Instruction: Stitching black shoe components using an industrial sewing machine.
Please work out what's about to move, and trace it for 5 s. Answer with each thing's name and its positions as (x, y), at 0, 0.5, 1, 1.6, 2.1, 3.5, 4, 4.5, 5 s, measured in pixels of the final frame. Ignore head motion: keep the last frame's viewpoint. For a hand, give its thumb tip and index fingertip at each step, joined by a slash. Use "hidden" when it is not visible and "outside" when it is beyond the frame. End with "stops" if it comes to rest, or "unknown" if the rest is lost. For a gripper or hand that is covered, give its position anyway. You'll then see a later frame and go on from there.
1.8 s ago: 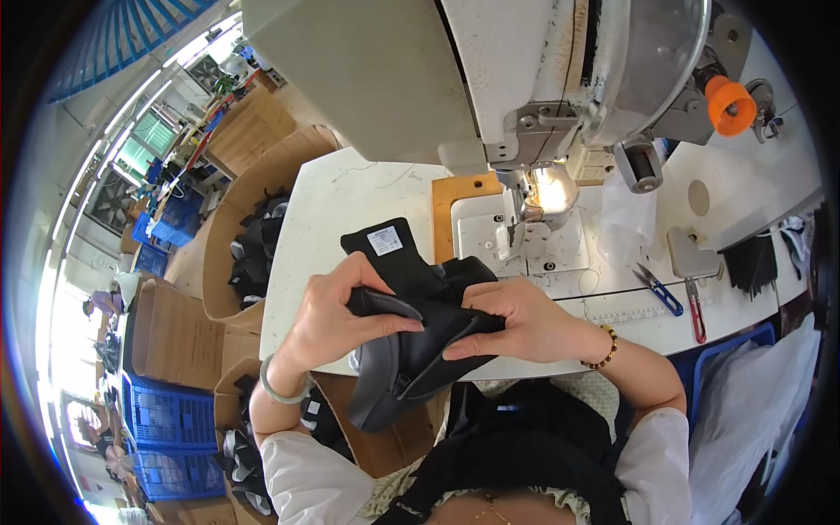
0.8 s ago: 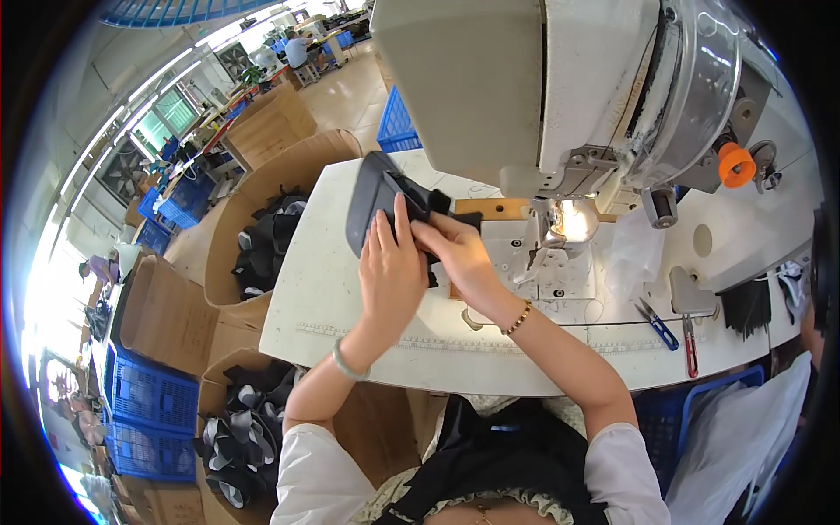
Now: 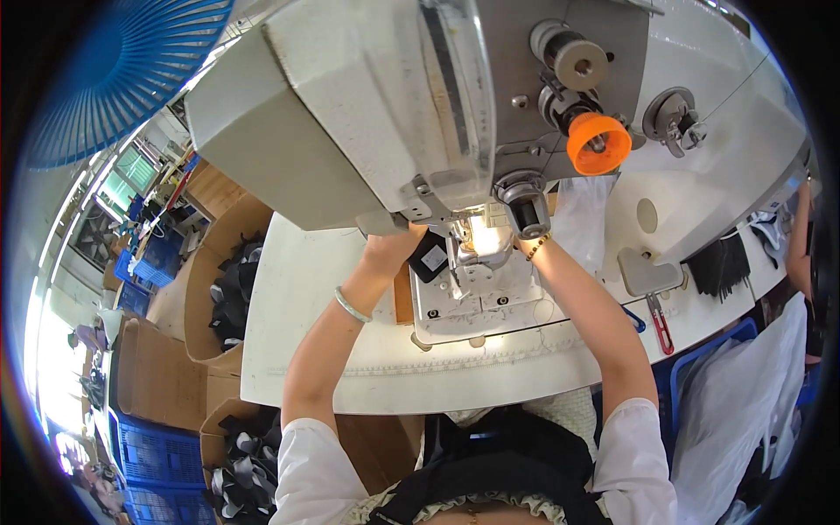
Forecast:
black shoe upper: (428, 255) (429, 245) (436, 246) (437, 259) (441, 258) (466, 264) stops
left hand: (419, 205)/(419, 196) (413, 225)/(415, 219) (413, 237)/(424, 216) (411, 252)/(426, 234) (412, 252)/(427, 235) (426, 273)/(438, 239) (425, 283)/(438, 246) (428, 285)/(441, 248) (427, 276)/(439, 245)
right hand: (488, 209)/(496, 204) (506, 215)/(509, 211) (525, 234)/(510, 216) (519, 247)/(510, 226) (519, 243)/(503, 232) (531, 259)/(507, 244) (543, 270)/(505, 257) (539, 265)/(522, 255) (535, 265)/(514, 252)

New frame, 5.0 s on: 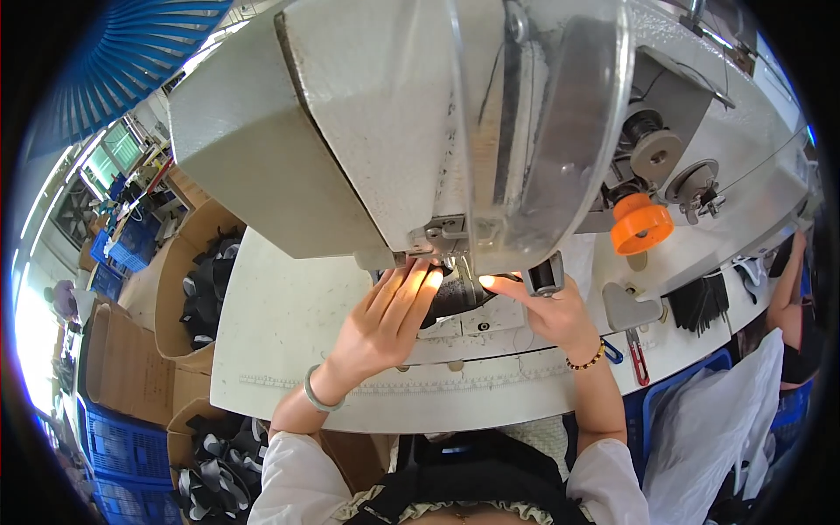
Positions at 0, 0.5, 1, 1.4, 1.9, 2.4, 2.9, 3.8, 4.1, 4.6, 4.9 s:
black shoe upper: (455, 297) (452, 299) (453, 290) (455, 301) (449, 288) (444, 285) (422, 291) (418, 291) (406, 272) hidden hidden
left hand: (411, 301)/(428, 272) (419, 308)/(439, 294) (413, 308)/(436, 290) (420, 302)/(437, 292) (413, 294)/(432, 283) (418, 292)/(434, 286) (401, 281)/(428, 272) (413, 279)/(418, 277) (387, 238)/(392, 230) (386, 241)/(394, 225) (392, 232)/(397, 216)
right hand: (521, 297)/(503, 284) (529, 300)/(491, 285) (520, 297)/(505, 285) (521, 297)/(504, 286) (517, 288)/(508, 284) (518, 289)/(503, 279) (516, 285)/(499, 263) (512, 288)/(495, 266) (484, 239)/(500, 202) (477, 223)/(483, 224) (491, 227)/(492, 224)

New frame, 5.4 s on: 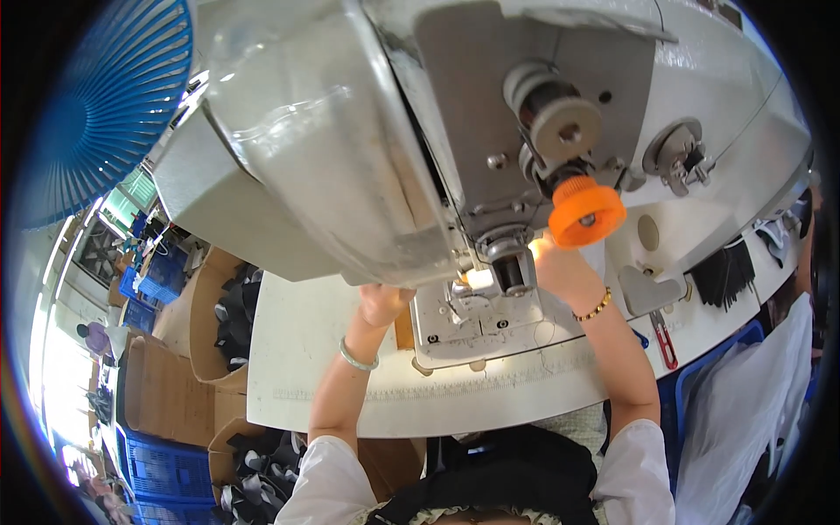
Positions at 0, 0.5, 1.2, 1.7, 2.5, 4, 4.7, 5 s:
black shoe upper: hidden (443, 275) (467, 291) (464, 301) (464, 300) (467, 290) (461, 287) (461, 285)
left hand: (408, 269)/(411, 259) (414, 289)/(429, 269) (427, 300)/(442, 284) (428, 308)/(444, 287) (428, 296)/(443, 283) (424, 300)/(441, 278) stops
right hand: (505, 256)/(503, 247) (520, 257)/(512, 246) (527, 269)/(507, 254) (528, 276)/(514, 265) (529, 271)/(513, 259) (523, 279)/(508, 274) (497, 302)/(496, 277) (497, 306)/(496, 281)

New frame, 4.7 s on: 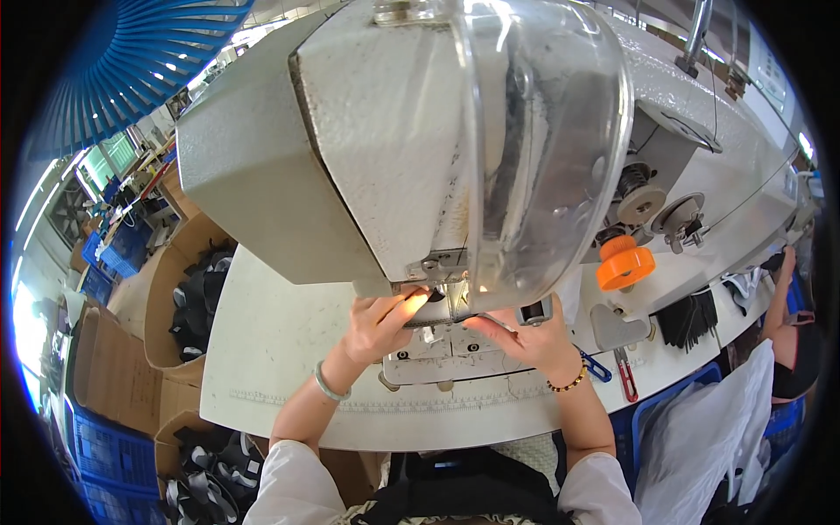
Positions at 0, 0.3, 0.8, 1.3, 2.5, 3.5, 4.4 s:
black shoe upper: (442, 308) (443, 306) (440, 304) (437, 302) (423, 292) (423, 287) (393, 281)
left hand: (402, 312)/(424, 294) (402, 310)/(424, 294) (401, 308)/(425, 293) (404, 304)/(421, 293) (404, 298)/(416, 286) (408, 292)/(419, 281) (371, 265)/(366, 249)
right hand: (476, 327)/(479, 302) (476, 331)/(479, 307) (475, 327)/(480, 304) (473, 324)/(477, 304) (481, 308)/(475, 289) (480, 315)/(479, 293) (474, 297)/(479, 284)

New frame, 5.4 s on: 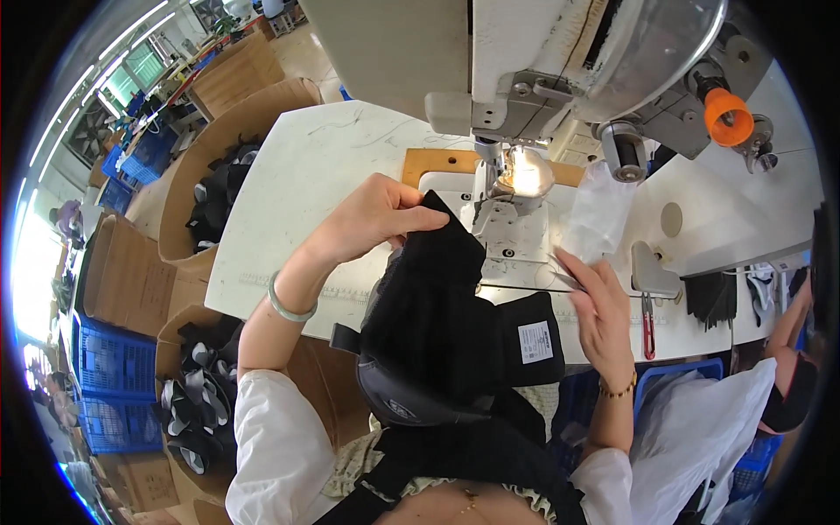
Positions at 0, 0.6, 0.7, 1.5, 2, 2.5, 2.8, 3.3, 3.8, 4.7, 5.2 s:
black shoe upper: (440, 328) (441, 330) (440, 329) (422, 351) (447, 322) (443, 325) (443, 325) (438, 324) (245, 140) (225, 193) (225, 193)
blue thread snips: (572, 280) (520, 228) (524, 229) (422, 285) (440, 233) (414, 249) (416, 250) (415, 247) (584, 289) (599, 295) (606, 297)
black shoe upper: hidden hidden hidden hidden hidden hidden hidden hidden hidden (213, 403) (165, 338)
left hand: (440, 218)/(424, 235) (445, 222)/(436, 240) (445, 220)/(434, 239) (394, 291)/(386, 256) (396, 254)/(403, 236) (395, 263)/(405, 247) (397, 269)/(405, 250) (395, 263)/(404, 242) (231, 218)/(239, 219) (214, 421)/(227, 419) (149, 372)/(154, 368)
right hand: (564, 293)/(567, 258) (508, 248)/(510, 217) (510, 246)/(515, 216) (410, 306)/(406, 311) (431, 253)/(445, 222) (418, 265)/(424, 237) (418, 266)/(426, 241) (418, 266)/(425, 233) (571, 299)/(585, 281) (573, 297)/(574, 284) (547, 309)/(546, 301)

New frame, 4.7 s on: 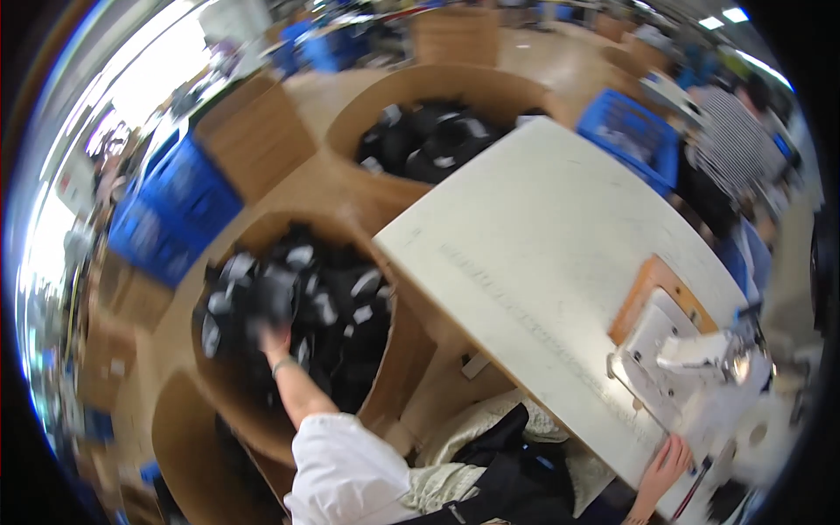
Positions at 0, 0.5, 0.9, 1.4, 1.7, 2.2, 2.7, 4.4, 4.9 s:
black shoe upper: (272, 299) (299, 223) (564, 303) (631, 341) (635, 333) (665, 396) (669, 373) (640, 376) (654, 280)
left hand: (260, 316)/(272, 321) (251, 240)/(260, 241) (492, 231)/(496, 225) (612, 415)/(652, 387) (608, 405)/(641, 376) (639, 409)/(676, 379) (664, 359)/(683, 324) (670, 316)/(681, 301) (679, 229)/(665, 209)
right hand: (669, 445)/(677, 437) (655, 444)/(659, 438) (623, 409)/(668, 369) (611, 395)/(618, 369) (635, 411)/(643, 384) (645, 464)/(659, 435) (663, 414)/(672, 415) (681, 342)/(675, 345) (742, 393)/(725, 396)

